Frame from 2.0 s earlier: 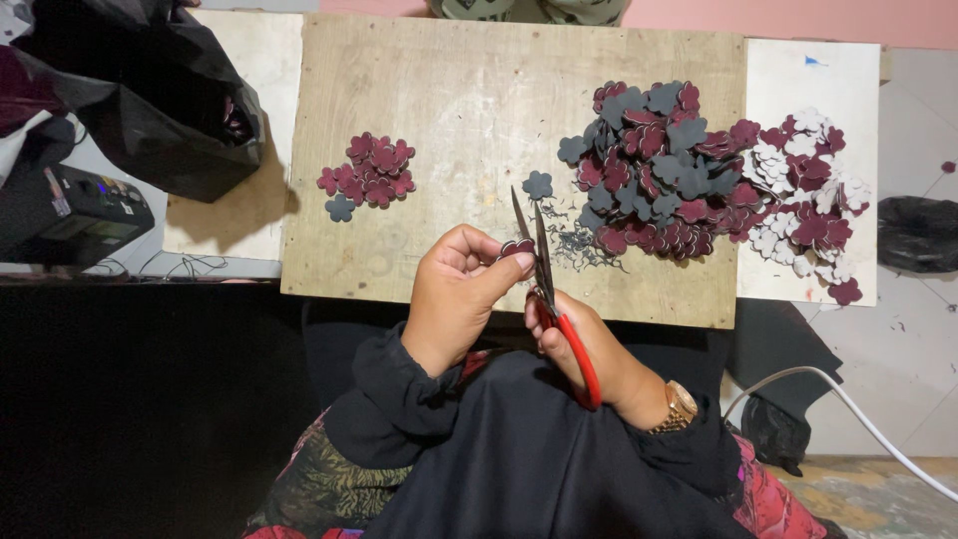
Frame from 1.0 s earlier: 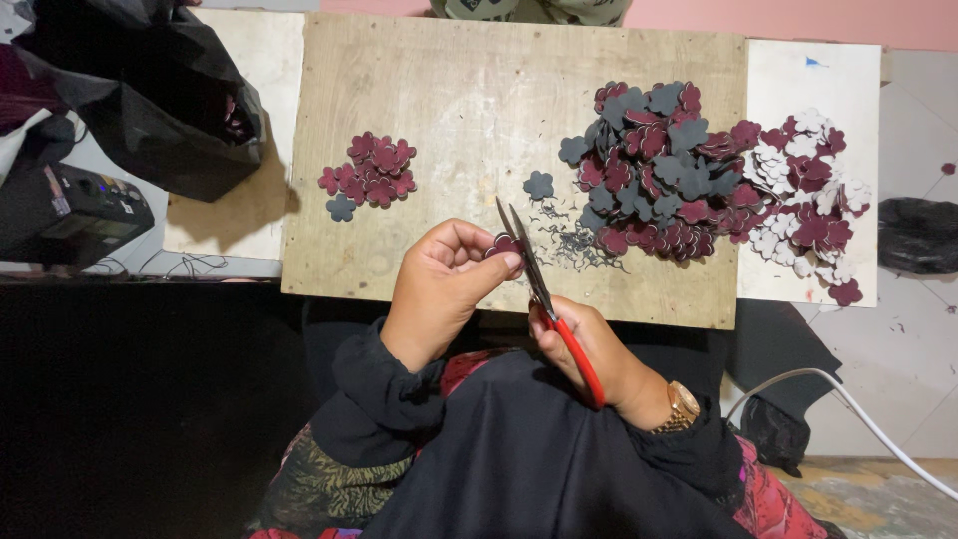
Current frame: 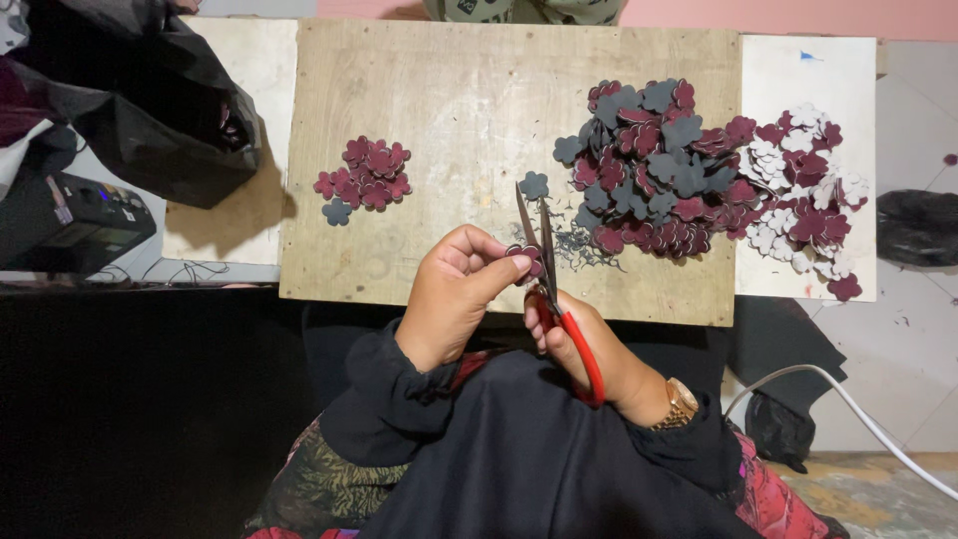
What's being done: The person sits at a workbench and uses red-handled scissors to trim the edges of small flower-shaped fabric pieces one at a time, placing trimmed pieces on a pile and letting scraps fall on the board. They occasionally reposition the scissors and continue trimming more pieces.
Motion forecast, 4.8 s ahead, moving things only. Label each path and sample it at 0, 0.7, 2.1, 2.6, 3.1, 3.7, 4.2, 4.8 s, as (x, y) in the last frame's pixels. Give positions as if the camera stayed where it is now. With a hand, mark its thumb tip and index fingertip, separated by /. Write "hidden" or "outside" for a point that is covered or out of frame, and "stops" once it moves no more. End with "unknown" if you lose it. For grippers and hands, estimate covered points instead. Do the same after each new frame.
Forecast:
red-handled scissors: (551, 296) (550, 293) (564, 285) (616, 271) (629, 268) (624, 259) (637, 248) (632, 250)
maroon fabric flower: (525, 260) (508, 251) hidden hidden hidden hidden hidden hidden
maroon fabric flower with grey back: (533, 186) (533, 186) (533, 186) (533, 186) (533, 186) (550, 191) (553, 206) (554, 221)
left hand: (518, 262)/(505, 254) (511, 259)/(498, 243) (386, 183)/(327, 165) (420, 178)/(334, 150) (564, 201)/(550, 157) (548, 202)/(552, 171) (543, 207)/(553, 199) (541, 223)/(554, 210)
right hand: (552, 335)/(526, 323) (550, 330)/(527, 323) (562, 313)/(539, 313) (613, 290)/(582, 300) (626, 282)/(594, 300) (611, 269)/(597, 290) (626, 256)/(607, 283) (602, 268)/(592, 282)

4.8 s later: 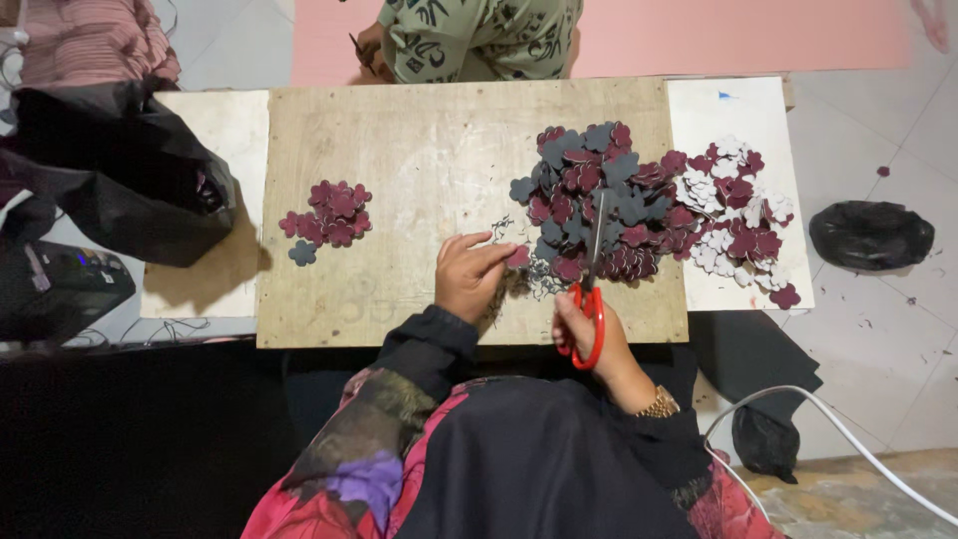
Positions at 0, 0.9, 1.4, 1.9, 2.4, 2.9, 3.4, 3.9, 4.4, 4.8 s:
red-handled scissors: (588, 279) (589, 274) (587, 278) (598, 282) (514, 288) (503, 276) stops
maroon fabric flower with grey back: (516, 258) (527, 299) (514, 295) (528, 305) (476, 280) (461, 273) stops
left hand: (502, 260)/(512, 248) (510, 306)/(515, 300) (495, 311)/(497, 289) (505, 323)/(507, 307) (471, 277)/(469, 272) (454, 276)/(434, 258) (434, 323)/(452, 280) (453, 323)/(477, 287) (438, 333)/(451, 343) (399, 315)/(415, 308)
right hand: (563, 298)/(557, 311) (526, 315)/(532, 309) (528, 315)/(537, 308) (529, 323)/(541, 314) (513, 319)/(527, 300) (521, 286)/(528, 287) (521, 343)/(505, 290) (528, 354)/(520, 313) (562, 319)/(540, 333) (580, 315)/(566, 310)

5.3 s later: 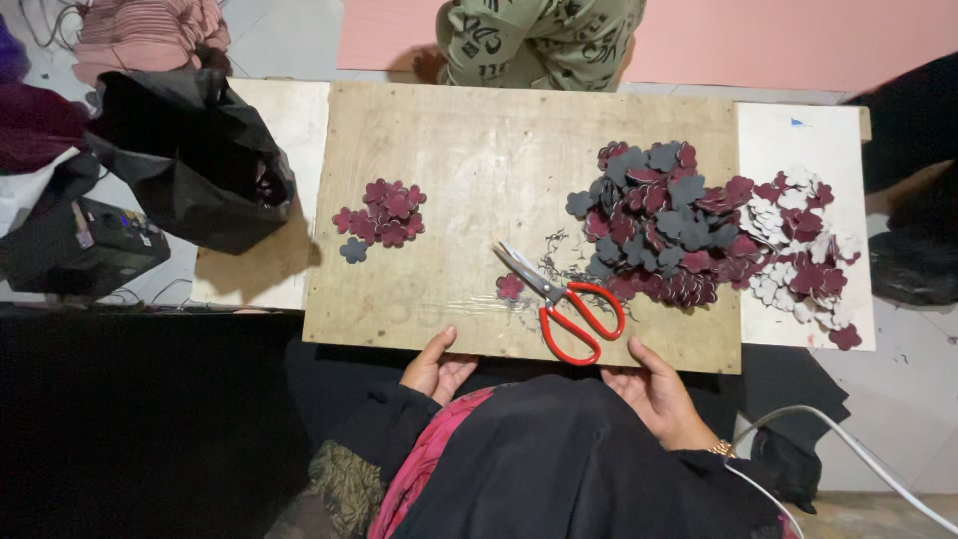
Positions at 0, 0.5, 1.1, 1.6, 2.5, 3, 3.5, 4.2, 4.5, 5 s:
red-handled scissors: (552, 295) (552, 292) (557, 289) (588, 292) (439, 184) (445, 91) (600, 236) (596, 303) (580, 303) (583, 309)
maroon fabric flower with grey back: (510, 286) (510, 284) (515, 278) (543, 259) hidden hidden hidden (565, 245) (557, 253) (558, 258)
left hand: (451, 331)/(467, 331) (518, 286)/(503, 271) (518, 274)/(512, 272) (537, 264)/(534, 253) outside outside unknown
right hand: (636, 337)/(614, 339) (570, 333)/(589, 297) (571, 318)/(586, 293) (600, 316)/(573, 330) (435, 224)/(469, 195) (423, 141)/(479, 114) (590, 284)/(607, 235) (608, 354)/(566, 294) (586, 346)/(552, 307) (592, 359)/(557, 325)

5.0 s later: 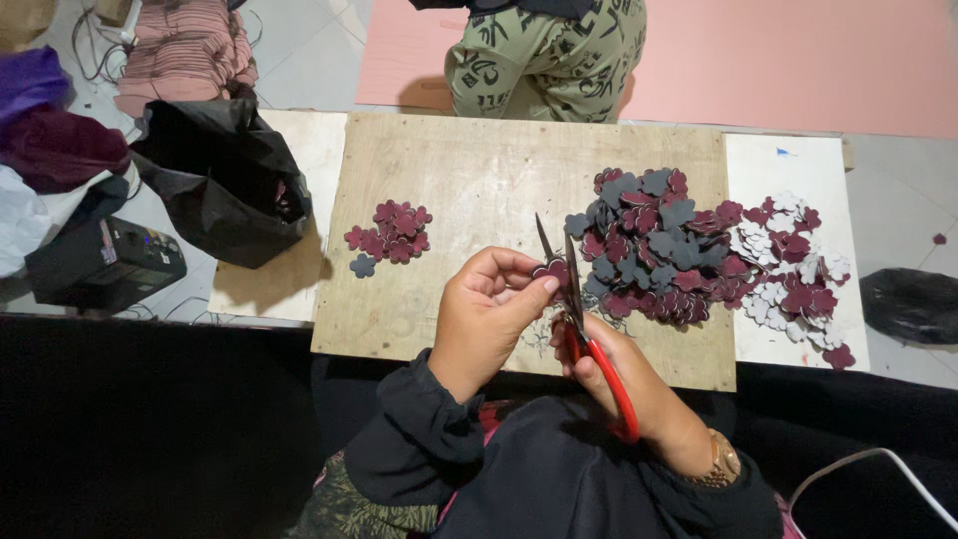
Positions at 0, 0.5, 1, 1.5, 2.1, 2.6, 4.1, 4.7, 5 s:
red-handled scissors: (578, 325) (578, 334) (578, 333) (577, 332) (579, 333) (574, 331) (557, 326) stops
maroon fabric flower with grey back: (554, 277) (552, 284) (554, 287) (557, 287) (561, 292) (557, 291) (541, 289) (543, 293) (548, 297)
left hand: (546, 284)/(539, 271) (545, 291)/(537, 277) (549, 293)/(541, 281) (550, 294)/(542, 283) (553, 297)/(545, 286) (549, 295)/(540, 285) (534, 292)/(534, 285) (540, 299)/(538, 290) (546, 301)/(543, 293)
right hand: (582, 366)/(553, 338) (582, 379)/(555, 344) (586, 377)/(558, 352) (582, 375)/(551, 350) (585, 377)/(542, 319) (580, 376)/(540, 313) (558, 361)/(530, 331) (561, 361)/(530, 323) (564, 367)/(533, 327)

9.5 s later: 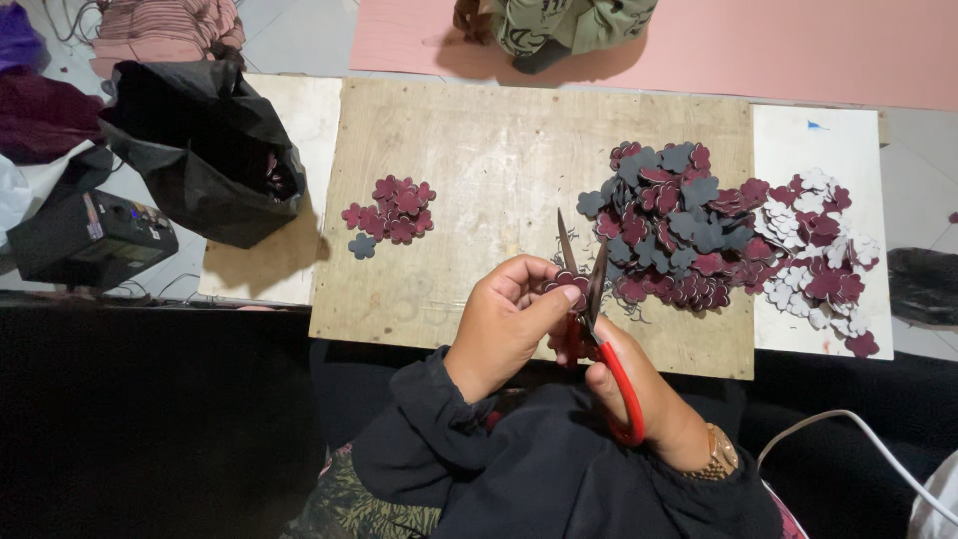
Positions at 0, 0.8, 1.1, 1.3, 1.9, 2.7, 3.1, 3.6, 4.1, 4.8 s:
left hand: (568, 293)/(565, 286) (566, 293)/(563, 286) (565, 295)/(562, 288) (566, 294)/(564, 286) (563, 296)/(564, 291) (570, 304)/(568, 303) (571, 302)/(563, 305) (573, 301)/(565, 306) (570, 296)/(564, 302) (568, 289)/(565, 292)

